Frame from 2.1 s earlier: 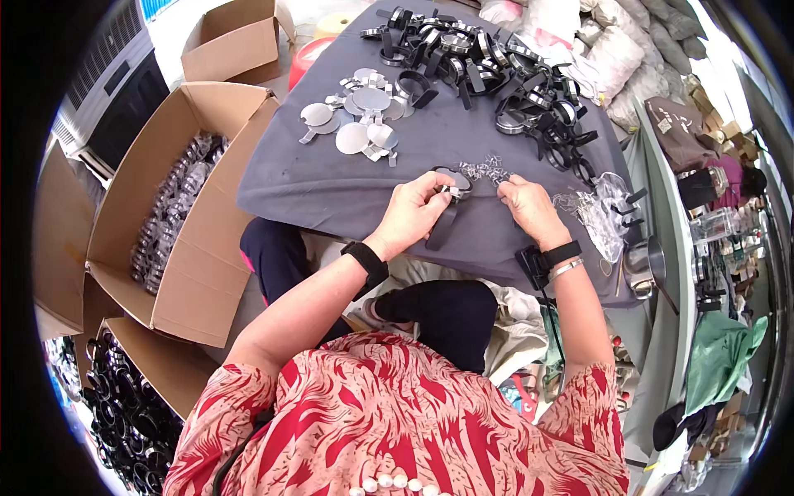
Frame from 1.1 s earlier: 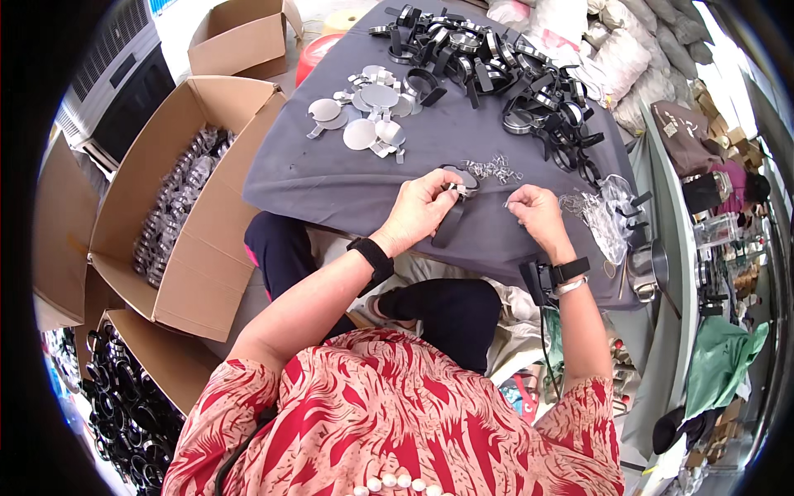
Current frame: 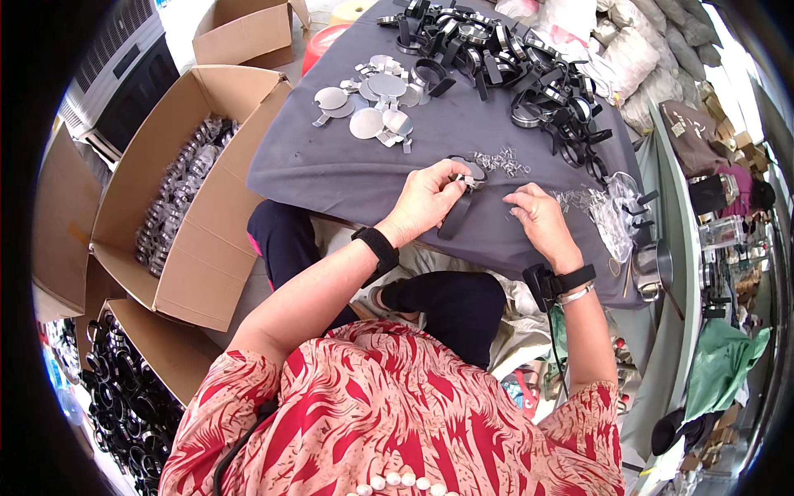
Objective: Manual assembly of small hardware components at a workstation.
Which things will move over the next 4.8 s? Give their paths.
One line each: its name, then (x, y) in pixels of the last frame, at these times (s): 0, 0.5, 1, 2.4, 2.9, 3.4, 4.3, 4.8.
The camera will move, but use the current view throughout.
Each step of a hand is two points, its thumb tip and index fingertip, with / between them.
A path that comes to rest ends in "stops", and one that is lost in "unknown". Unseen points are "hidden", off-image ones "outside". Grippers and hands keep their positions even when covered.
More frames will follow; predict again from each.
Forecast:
tiny metal spring: (507, 213) (513, 218) (468, 183) hidden hidden hidden hidden hidden
thin metal pin: hidden hidden hidden hidden (535, 182) (487, 185) (467, 180) (460, 181)
right hand: (519, 206)/(514, 198) (517, 214)/(520, 212) (474, 189)/(481, 186) (541, 195)/(541, 195) (538, 188)/(541, 184) (494, 189)/(492, 188) (472, 182)/(474, 175) (459, 193)/(475, 176)

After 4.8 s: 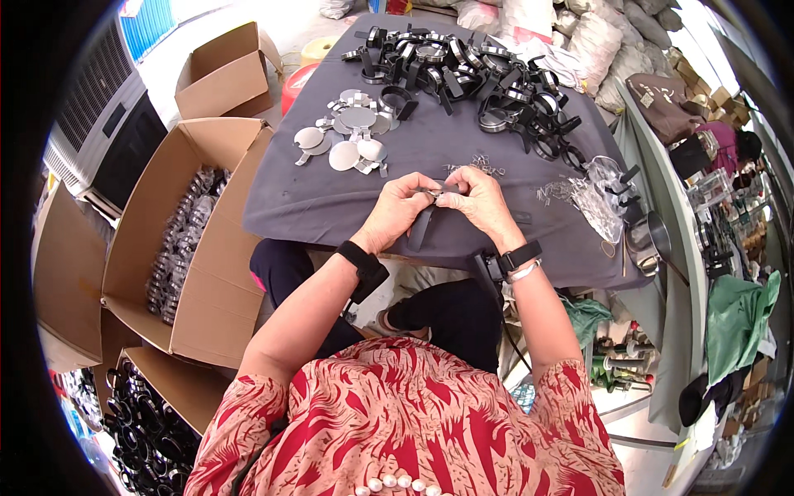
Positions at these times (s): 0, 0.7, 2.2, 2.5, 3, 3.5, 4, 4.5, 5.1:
black handled steel ring with lid: (433, 196) (436, 194) (417, 203) (426, 198) (500, 71) hidden hidden hidden hidden
small flat dark tool: (522, 218) (513, 212) (427, 189) (418, 177) (511, 199) (502, 200) (514, 210) stops
left hand: (432, 194)/(438, 191) (428, 191)/(426, 192) (416, 213)/(409, 198) (418, 205)/(406, 195) (483, 66)/(488, 73) (202, 124)/(208, 129) (178, 432)/(169, 422) (175, 412)/(173, 411) (160, 259)/(164, 260)
right hand: (438, 205)/(451, 187) (519, 221)/(518, 207) (431, 202)/(430, 194) (423, 190)/(423, 185) (505, 205)/(510, 208) (517, 200)/(520, 198) (513, 187)/(523, 187) (547, 198)/(551, 197) (430, 185)/(420, 191)

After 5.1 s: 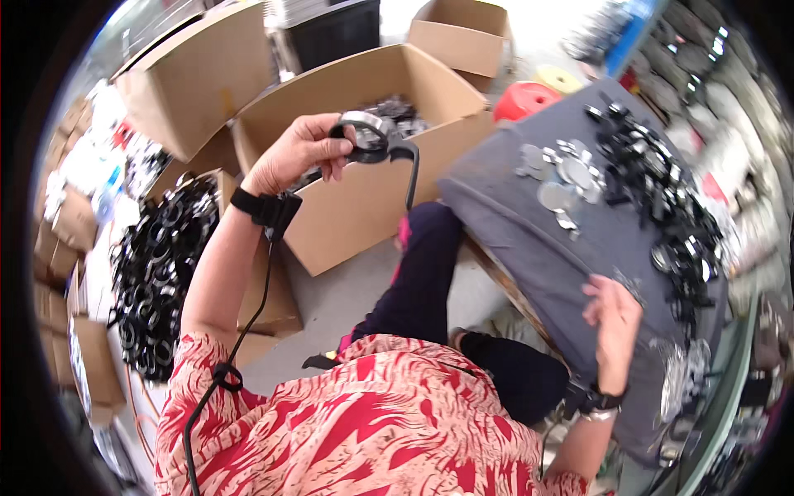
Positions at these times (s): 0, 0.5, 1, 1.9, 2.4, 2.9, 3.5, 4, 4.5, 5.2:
black handled steel ring: (370, 139) (580, 280) (593, 279) (594, 282) (596, 270) (593, 279) (592, 274) (597, 273) (589, 267) (585, 263)
round metal lid with tab: hidden hidden hidden (583, 175) (606, 261) (598, 267) (598, 259) (604, 266) (595, 261) (592, 257)
left hand: (351, 142)/(353, 146) (569, 262)/(584, 267) (591, 285)/(600, 266) (589, 298)/(601, 267) (589, 292)/(596, 240) (590, 293)/(599, 260) (590, 274)/(598, 268) (591, 274)/(598, 272) (581, 269)/(588, 267) (576, 261)/(585, 261)
right hand: (606, 282)/(593, 278) (587, 320)/(582, 306) (599, 298)/(599, 292) (589, 199)/(593, 188) (623, 279)/(622, 271) (607, 284)/(609, 269) (601, 281)/(609, 269) (647, 317)/(650, 310) (643, 309)/(642, 309) (644, 312)/(641, 314)

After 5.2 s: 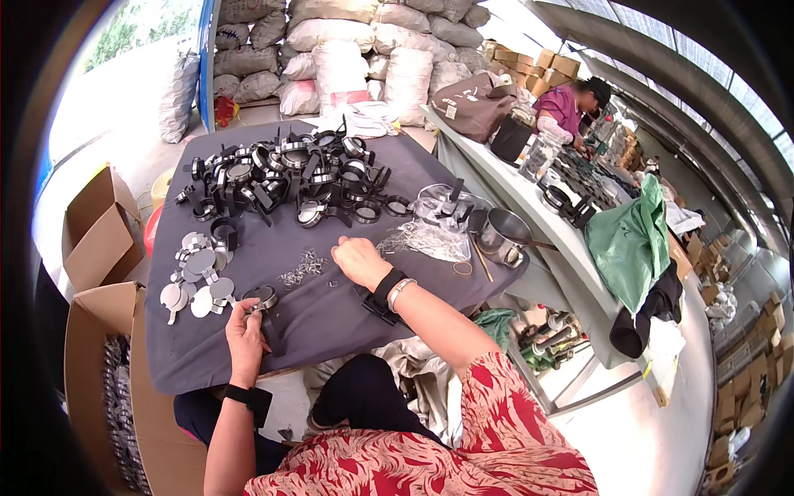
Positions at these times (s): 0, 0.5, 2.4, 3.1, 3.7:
thin metal pin: hidden hidden hidden (378, 253) (290, 300)
right hand: (340, 257)/(343, 259) (326, 265)/(325, 264) (388, 251)/(384, 247) (375, 248)/(374, 246) (294, 294)/(294, 294)

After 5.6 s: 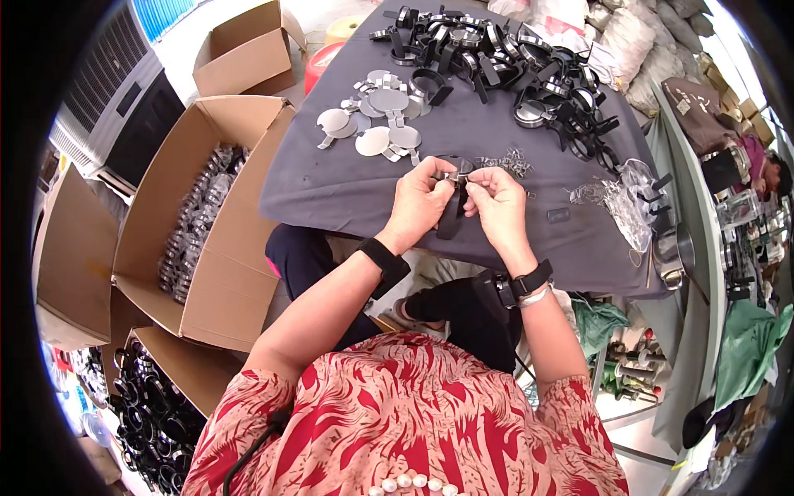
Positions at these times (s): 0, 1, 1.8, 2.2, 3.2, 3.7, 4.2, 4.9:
black handled steel ring: (455, 180) (457, 179) (451, 183) (464, 194) (462, 194) (452, 190) (455, 191) (526, 32)
round metal lid with tab: (455, 166) (458, 167) (456, 173) (471, 188) (467, 188) (460, 181) (496, 109) (537, 28)
small flat dark tool: (558, 215) (558, 215) (558, 215) (560, 216) (564, 220) (465, 192) (448, 175) (532, 201)
left hand: (448, 182)/(453, 177) (451, 180)/(453, 175) (447, 181)/(454, 176) (454, 190)/(459, 184) (450, 186)/(447, 186) (449, 181)/(449, 183) (445, 202)/(433, 191) (509, 21)/(509, 28)
right hand: (470, 183)/(468, 180) (474, 176)/(471, 178) (456, 187)/(467, 182) (509, 205)/(521, 189) (565, 231)/(561, 210) (468, 191)/(470, 180) (451, 186)/(452, 181) (528, 203)/(535, 207)

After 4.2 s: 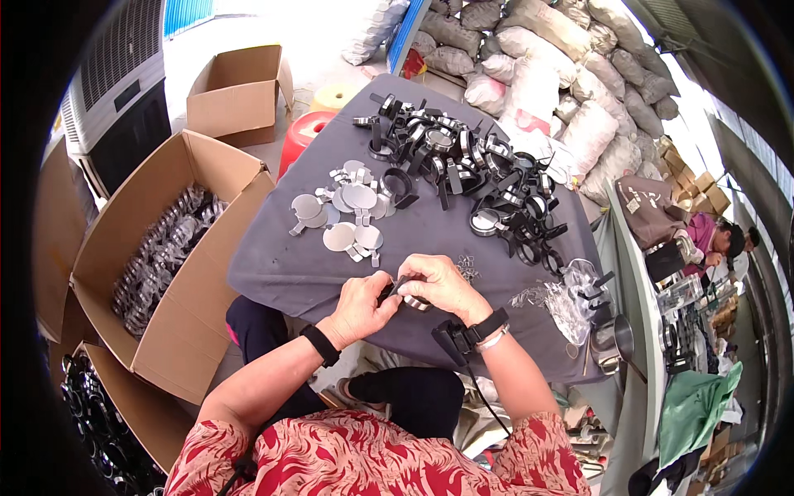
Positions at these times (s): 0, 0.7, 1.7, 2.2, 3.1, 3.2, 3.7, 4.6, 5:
black handled steel ring: (407, 293) (493, 149) hidden hidden hidden hidden hidden hidden hidden
black handled steel ring: hidden hidden hidden hidden (433, 274) (430, 271) (407, 272) (404, 284) (409, 279)
round metal lid with tab: (453, 222) (503, 145) hidden hidden hidden hidden hidden hidden hidden
round metal lid with tab: hidden hidden hidden hidden (368, 238) (368, 238) (368, 238) (373, 232) (407, 229)
small flat dark tool: (403, 281) (479, 304) (463, 274) (470, 263) (415, 323) (425, 325) hidden hidden hidden
left hand: (397, 301)/(387, 289) (480, 138)/(478, 142) (109, 404)/(104, 400) unknown
right hand: (404, 288)/(405, 283) (472, 304)/(478, 307) (447, 270)/(455, 272) (451, 260)/(455, 257) (405, 316)/(400, 301) (416, 314)/(416, 316) (408, 300)/(407, 308) (383, 259)/(396, 247) (426, 242)/(430, 238)

